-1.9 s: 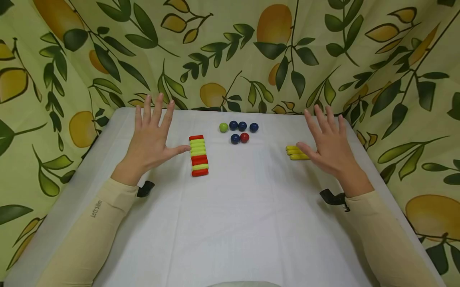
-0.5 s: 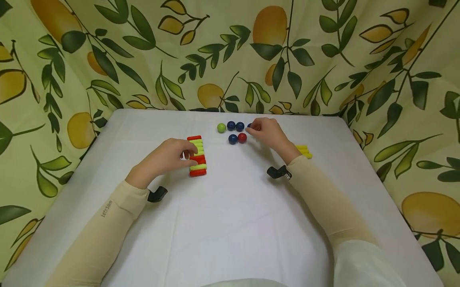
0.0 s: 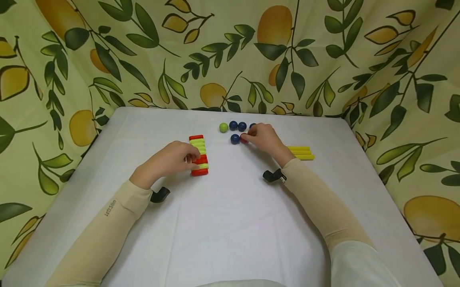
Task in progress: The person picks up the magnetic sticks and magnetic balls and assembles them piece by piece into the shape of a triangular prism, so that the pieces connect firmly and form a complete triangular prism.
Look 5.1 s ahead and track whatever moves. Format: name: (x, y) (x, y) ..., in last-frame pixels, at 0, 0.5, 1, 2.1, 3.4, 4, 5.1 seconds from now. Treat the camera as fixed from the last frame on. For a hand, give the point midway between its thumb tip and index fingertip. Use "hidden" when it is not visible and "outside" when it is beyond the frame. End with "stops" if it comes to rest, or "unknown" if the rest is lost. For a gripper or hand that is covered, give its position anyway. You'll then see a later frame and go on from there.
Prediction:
red magnetic ball: (244, 139) (248, 134) (252, 147) (252, 152) stops
red magnetic stick: (200, 172) (200, 172) (202, 172) (217, 155) (239, 152) stops
left hand: (199, 166) (198, 167) (201, 175) (218, 160) (240, 154) (241, 153) (239, 139)
right hand: (247, 136) (250, 135) (254, 147) (253, 153) stops

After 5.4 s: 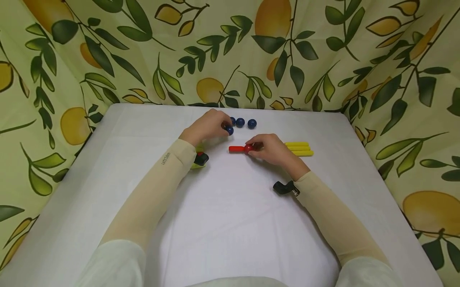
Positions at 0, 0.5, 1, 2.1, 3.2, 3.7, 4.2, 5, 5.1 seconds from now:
red magnetic stick: (236, 149) (237, 148) (237, 147) (237, 147) (243, 146) stops
blue magnetic ball: (229, 130) (223, 139) (224, 146) (225, 146) (232, 139) (233, 138) (234, 137) stops
lime green magnetic stick: (198, 164) (198, 164) (198, 164) (198, 164) (201, 166) (205, 168) (226, 149) (241, 151) (241, 151)
left hand: (232, 132) (225, 141) (226, 147) (225, 141) (198, 168) (203, 170) (228, 153) (243, 153) (243, 153)

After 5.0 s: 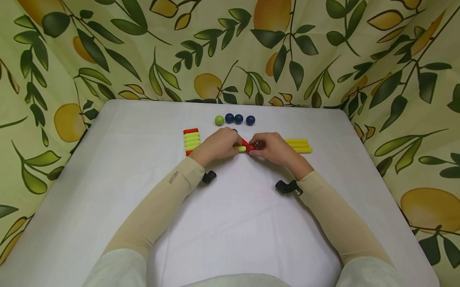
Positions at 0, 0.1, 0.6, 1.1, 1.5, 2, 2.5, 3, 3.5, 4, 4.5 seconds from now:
lime green magnetic ball: (219, 120) (219, 120) (219, 120) (219, 120) (219, 120) (220, 120) (221, 123) (223, 126) (223, 142) (225, 145) (225, 147)
left hand: (241, 151) (242, 150) (240, 149) (235, 136) (220, 111) (222, 117) (223, 121) (225, 126) (226, 142) (227, 146) (227, 148)

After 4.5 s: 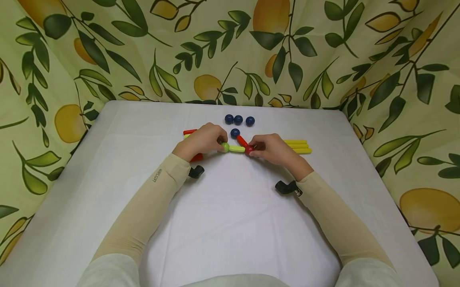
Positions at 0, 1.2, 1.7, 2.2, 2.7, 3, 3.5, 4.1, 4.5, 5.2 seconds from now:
red magnetic stick: (197, 158) (197, 158) (197, 158) (196, 158) (198, 159) (199, 159) (215, 143) (227, 137) (228, 141) (230, 141)
left hand: (227, 148) (204, 137) (192, 158) (195, 161) (199, 160) (199, 163) (218, 145) (230, 139) (232, 138) (234, 136)

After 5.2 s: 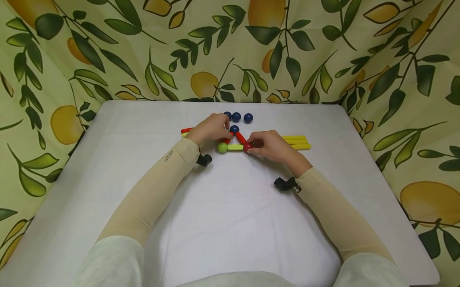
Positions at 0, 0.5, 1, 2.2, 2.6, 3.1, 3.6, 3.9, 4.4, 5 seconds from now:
red magnetic stick: (193, 152) (193, 152) (193, 152) (197, 155) (208, 132) (229, 119) (233, 125) stops
left hand: (232, 134) (231, 136) (209, 129) (198, 158) (211, 135) (233, 117) (237, 123) (237, 124) (226, 117) (193, 125)

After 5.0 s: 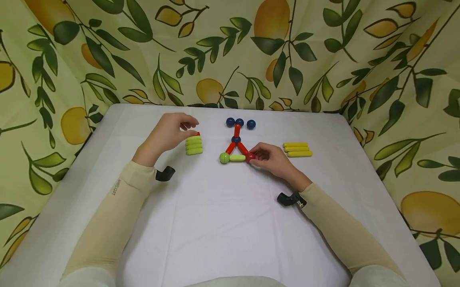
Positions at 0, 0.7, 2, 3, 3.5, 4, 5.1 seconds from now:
lime green magnetic stick: (195, 151) (199, 152) (239, 135) (252, 148) stops
left hand: (198, 129) (197, 153) (242, 134) (255, 149) (253, 147) (226, 124) (198, 149)

